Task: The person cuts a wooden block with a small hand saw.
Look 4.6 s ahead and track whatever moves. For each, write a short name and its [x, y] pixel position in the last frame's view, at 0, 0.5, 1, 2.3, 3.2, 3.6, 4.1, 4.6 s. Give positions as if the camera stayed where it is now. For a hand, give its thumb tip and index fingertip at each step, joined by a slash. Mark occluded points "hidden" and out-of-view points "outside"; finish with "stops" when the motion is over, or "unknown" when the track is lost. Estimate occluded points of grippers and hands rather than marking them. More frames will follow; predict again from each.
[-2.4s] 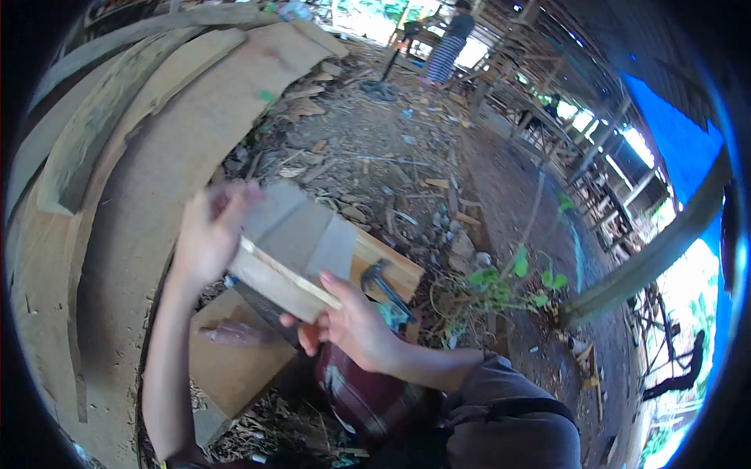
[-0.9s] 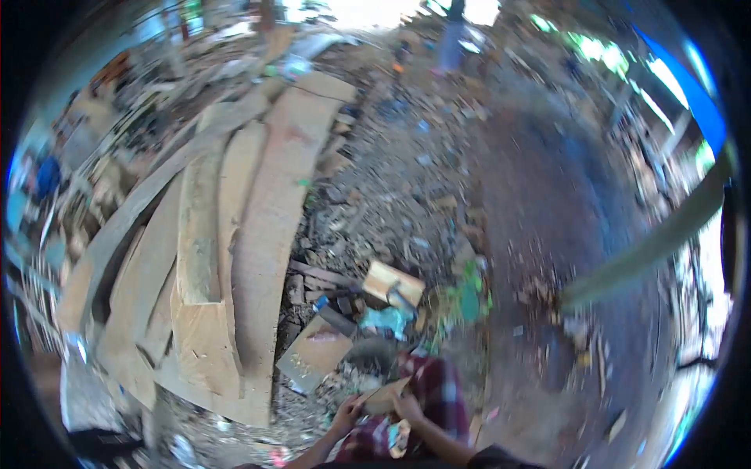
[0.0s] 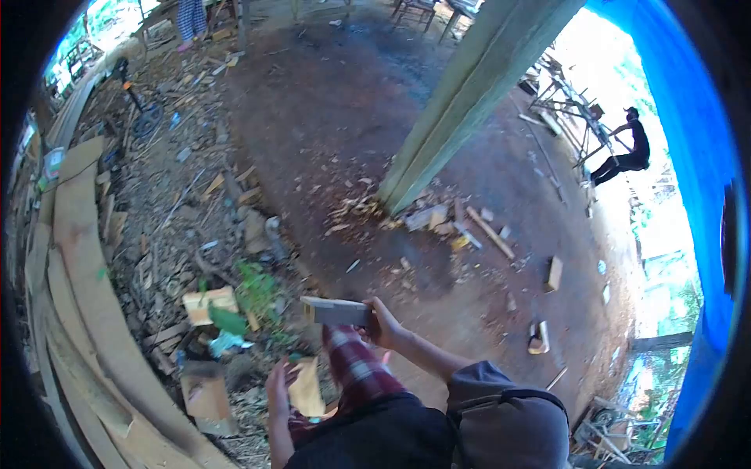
wooden block of joined strips: [337, 312] [516, 258] [537, 216] [573, 183] [555, 189] stops
left hand: [280, 365]/[288, 356] [333, 377]/[329, 380] [483, 368]/[477, 371] [582, 285]/[581, 287] [574, 255]/[570, 263] [573, 243]/[572, 247] [580, 271]/[579, 285] [580, 309]/[581, 324]
right hand: [368, 299]/[360, 311] [518, 247]/[513, 258] [550, 210]/[546, 218] [579, 188]/[576, 190] [557, 194]/[554, 195] [566, 204]/[568, 211] [567, 201]/[565, 194] [558, 220]/[551, 207]

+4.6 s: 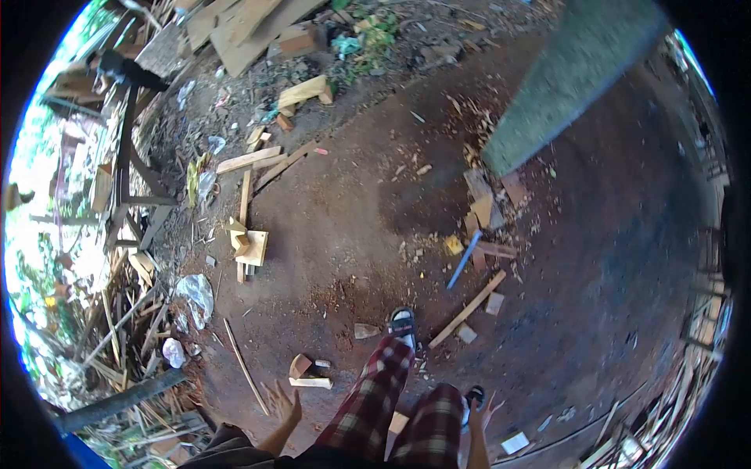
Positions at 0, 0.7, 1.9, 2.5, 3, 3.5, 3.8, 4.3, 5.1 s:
left hand: [293, 387]/[269, 380] [212, 299]/[202, 295] [216, 46]/[221, 47] [229, 21]/[226, 25] [210, 30]/[210, 34] outside outside outside/[261, 2] [272, 31]/[280, 28]
right hand: [472, 401]/[497, 389] [353, 309]/[381, 293] [263, 29]/[274, 29] [277, 3]/[286, 4] outside outside outside [252, 6]/[259, 9] [281, 24]/[283, 26]

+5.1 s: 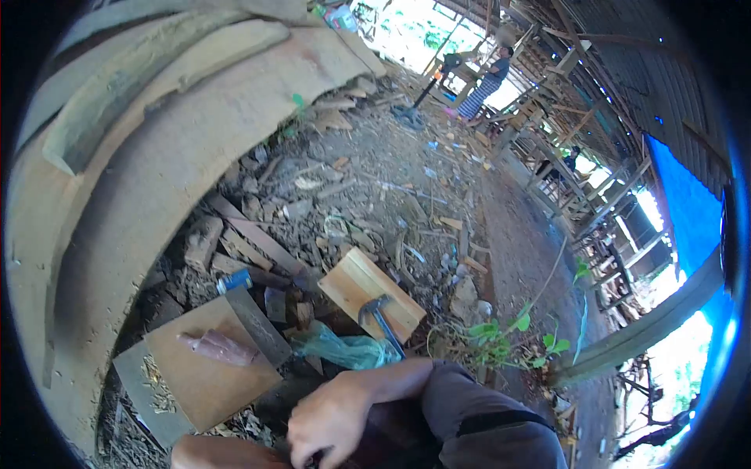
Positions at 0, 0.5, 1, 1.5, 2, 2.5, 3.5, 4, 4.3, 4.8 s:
left hand: outside outside/[337, 468] outside outside unknown
right hand: outside/[315, 464] [363, 464]/[362, 442] outside/[350, 459] outside/[386, 452] [643, 397]/[648, 391] unknown

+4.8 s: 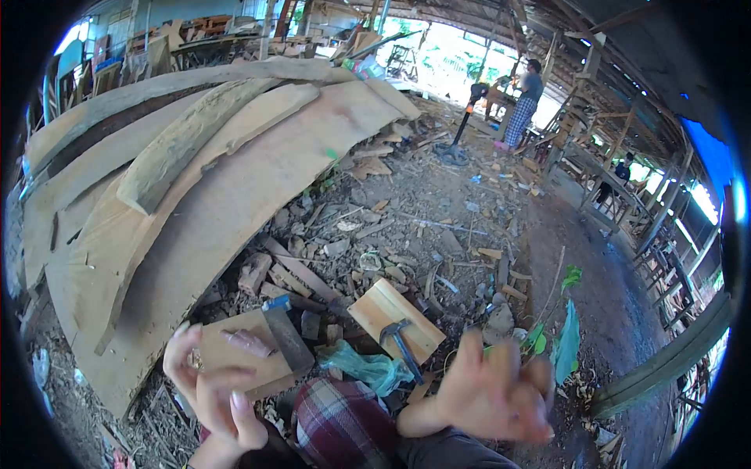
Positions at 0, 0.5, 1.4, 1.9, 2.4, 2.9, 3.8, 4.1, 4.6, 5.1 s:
green plastic bag: [366, 368] [366, 368] [366, 368] [366, 348] [358, 268] [319, 253] [290, 316] [290, 307] [310, 284] [313, 304]
left hand: [237, 391]/[235, 376] [286, 373]/[280, 345] [267, 393]/[251, 369] [298, 370]/[282, 331] [360, 305]/[362, 301] [282, 306]/[294, 322] [300, 266]/[312, 257] [299, 293]/[309, 283] [331, 309]/[337, 306] [320, 281]/[342, 287]
right hand: [542, 425]/[525, 402] [396, 348]/[405, 344] [396, 357]/[408, 346] [365, 333]/[373, 333] [369, 210]/[355, 224] [301, 273]/[281, 248] [283, 327]/[288, 317] [317, 305]/[311, 306] [364, 254]/[341, 246] [313, 294]/[326, 269]

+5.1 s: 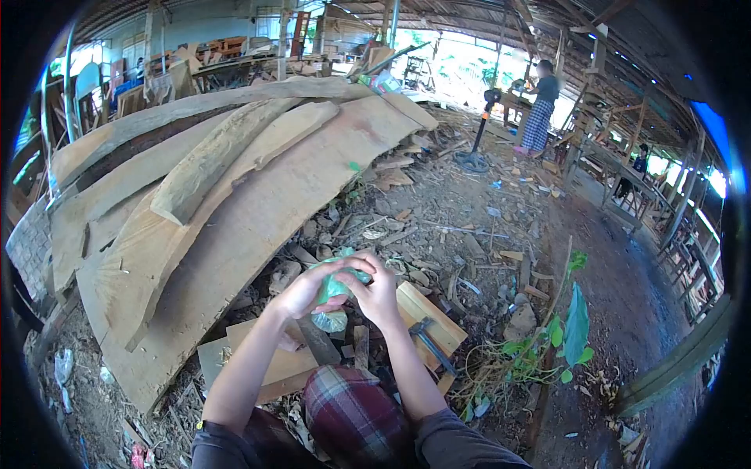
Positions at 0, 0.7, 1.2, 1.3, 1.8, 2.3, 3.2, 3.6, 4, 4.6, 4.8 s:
green plastic bag: [336, 288] [355, 324] [356, 344] [350, 348] [330, 318] [332, 275] [292, 262] [306, 263] [320, 255] [327, 247] [334, 255]
left hand: [341, 265]/[360, 271] [365, 346]/[356, 339] [334, 386]/[328, 384] [327, 387]/[318, 387] [331, 273]/[322, 320] [339, 252]/[329, 277] [284, 257]/[288, 245] [297, 252]/[308, 241] [314, 269]/[328, 223] [315, 241]/[314, 220] [325, 246]/[322, 234]
right hand: [335, 277]/[346, 257] [355, 310]/[331, 286] [352, 335]/[334, 307] [347, 342]/[333, 316] [336, 302]/[347, 298] [334, 269]/[345, 257] [309, 282]/[320, 266] [329, 279]/[336, 262] [339, 260]/[345, 246] [373, 277]/[373, 271] [382, 304]/[382, 299]

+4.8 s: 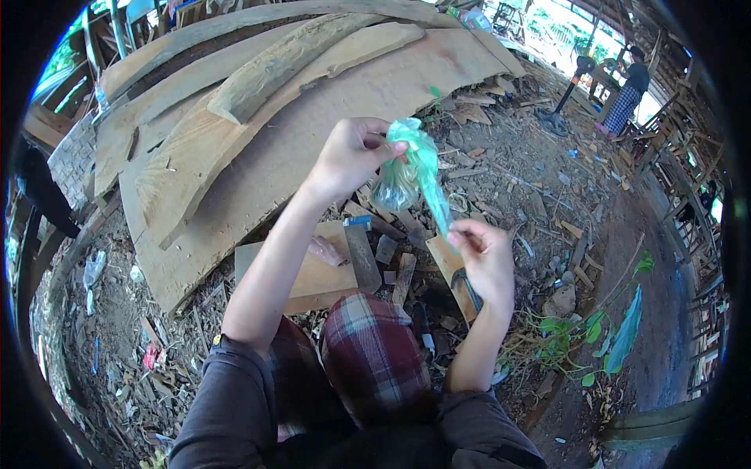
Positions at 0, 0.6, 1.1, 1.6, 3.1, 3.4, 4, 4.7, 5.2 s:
green plastic bag: [411, 168] [442, 195] [446, 214] [437, 238] [523, 264] [498, 282] stops
small pinkish plastic packet: [325, 251] [325, 251] [325, 251] [325, 251] [325, 251] [325, 251] [316, 244] [227, 360] [226, 364]
left hand: [405, 154]/[403, 141] [435, 175]/[440, 150] [427, 191]/[433, 197] [457, 210]/[444, 212] [317, 246]/[310, 235] unknown
right hand: [453, 236]/[453, 231] [444, 197]/[456, 199] [473, 221]/[475, 218] [472, 216]/[470, 209] [539, 273]/[546, 274] [472, 296]/[485, 292] [468, 301]/[479, 298] [425, 287]/[435, 287] [411, 274]/[419, 277]

